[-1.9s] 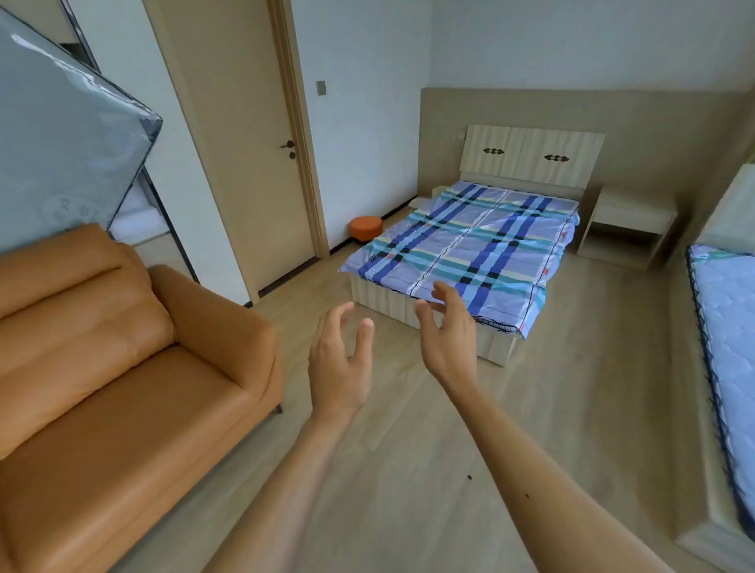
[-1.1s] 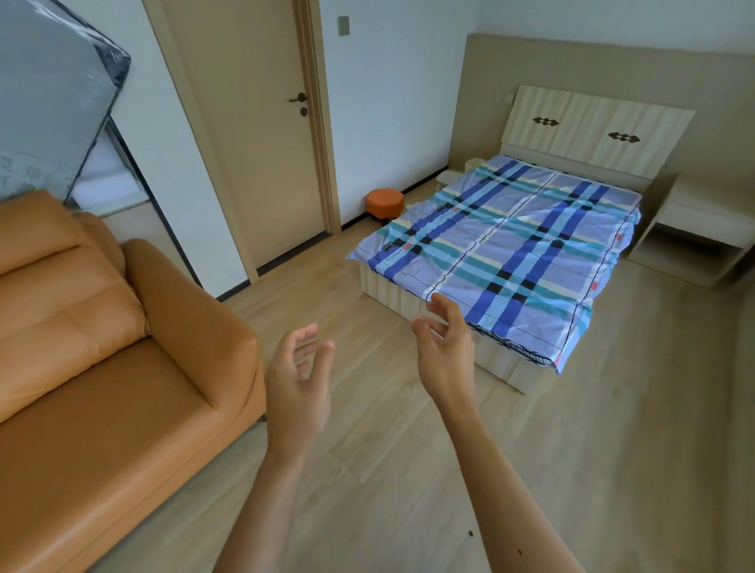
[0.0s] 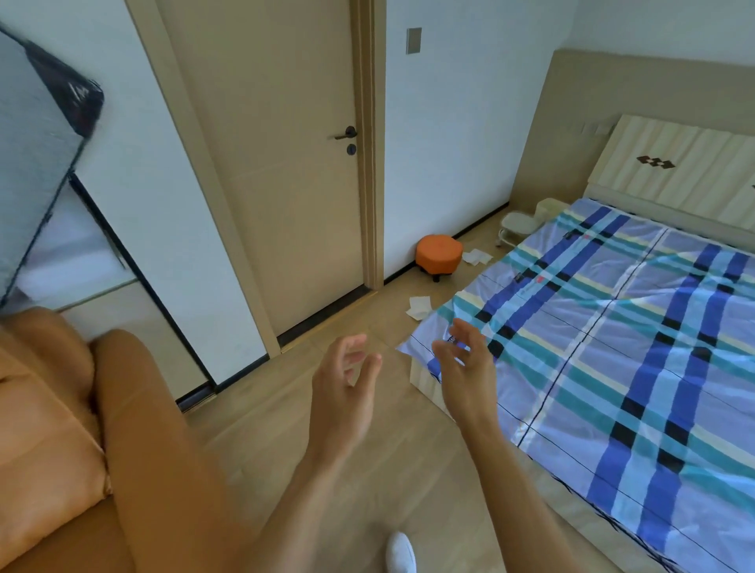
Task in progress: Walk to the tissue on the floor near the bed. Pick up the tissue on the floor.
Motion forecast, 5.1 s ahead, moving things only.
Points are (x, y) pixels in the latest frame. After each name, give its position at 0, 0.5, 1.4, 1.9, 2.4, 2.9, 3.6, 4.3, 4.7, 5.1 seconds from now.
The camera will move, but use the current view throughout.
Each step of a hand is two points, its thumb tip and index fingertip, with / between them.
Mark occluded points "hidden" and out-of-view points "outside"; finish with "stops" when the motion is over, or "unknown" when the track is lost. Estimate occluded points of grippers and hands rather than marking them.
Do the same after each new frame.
large white tissue: (419, 307) (419, 307) (419, 307) (419, 307) (419, 307) (419, 307) (447, 266) (409, 290) (423, 280) (466, 236)
small white tissue: hidden hidden (436, 314) (436, 314) (436, 314) (436, 314) (433, 316) (430, 319) (440, 287) (474, 221)
left hand: (376, 352)/(371, 336) (344, 226)/(342, 221) (403, 173)/(405, 174) (426, 187)/(427, 191) (431, 253)/(429, 257) (414, 284)/(414, 286) (449, 252)/(454, 248) (415, 275)/(417, 274) (425, 263)/(429, 260) (473, 217)/(474, 214)
right hand: (440, 342)/(454, 320) (392, 236)/(404, 227) (425, 190)/(435, 193) (432, 204)/(441, 209) (432, 268)/(437, 271) (416, 306)/(422, 312) (456, 242)/(450, 246) (417, 311)/(424, 315) (436, 281)/(437, 283) (477, 217)/(474, 218)

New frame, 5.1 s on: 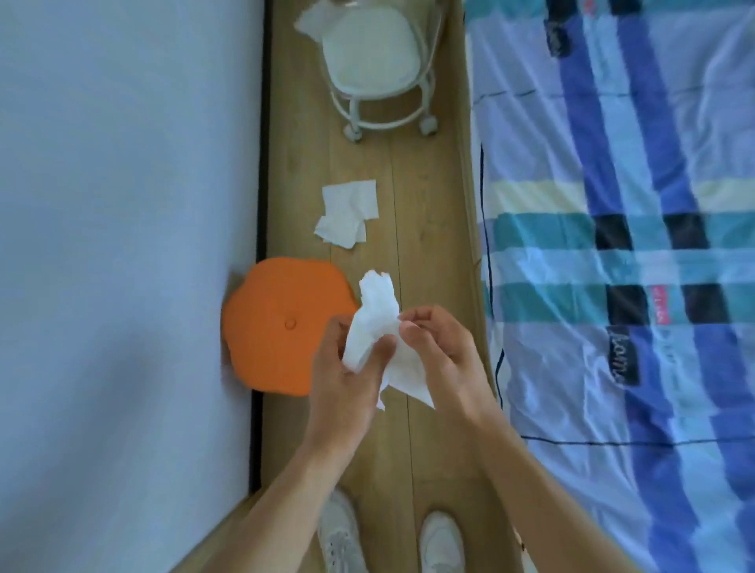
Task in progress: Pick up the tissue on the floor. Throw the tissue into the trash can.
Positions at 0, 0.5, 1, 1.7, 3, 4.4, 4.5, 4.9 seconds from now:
large white tissue: (392, 360) (322, 241) (317, 233) (320, 228) (296, 10) (295, 20) outside hidden
small white tissue: (376, 298) (284, 162) (289, 191) (291, 190) hidden hidden hidden hidden
overlapping white tissues: (347, 213) (347, 213) (347, 213) (335, 196) outside outside outside outside
pair of white tissue sheets: (315, 20) (315, 20) (315, 20) (315, 20) (315, 20) outside outside outside
left hand: (391, 336)/(386, 323) (279, 168)/(273, 154) (288, 186)/(282, 178) (293, 181)/(287, 177) outside outside outside outside
right hand: (406, 325)/(396, 330) (279, 144)/(277, 177) (322, 179)/(332, 172) (346, 195)/(341, 194) outside outside outside outside

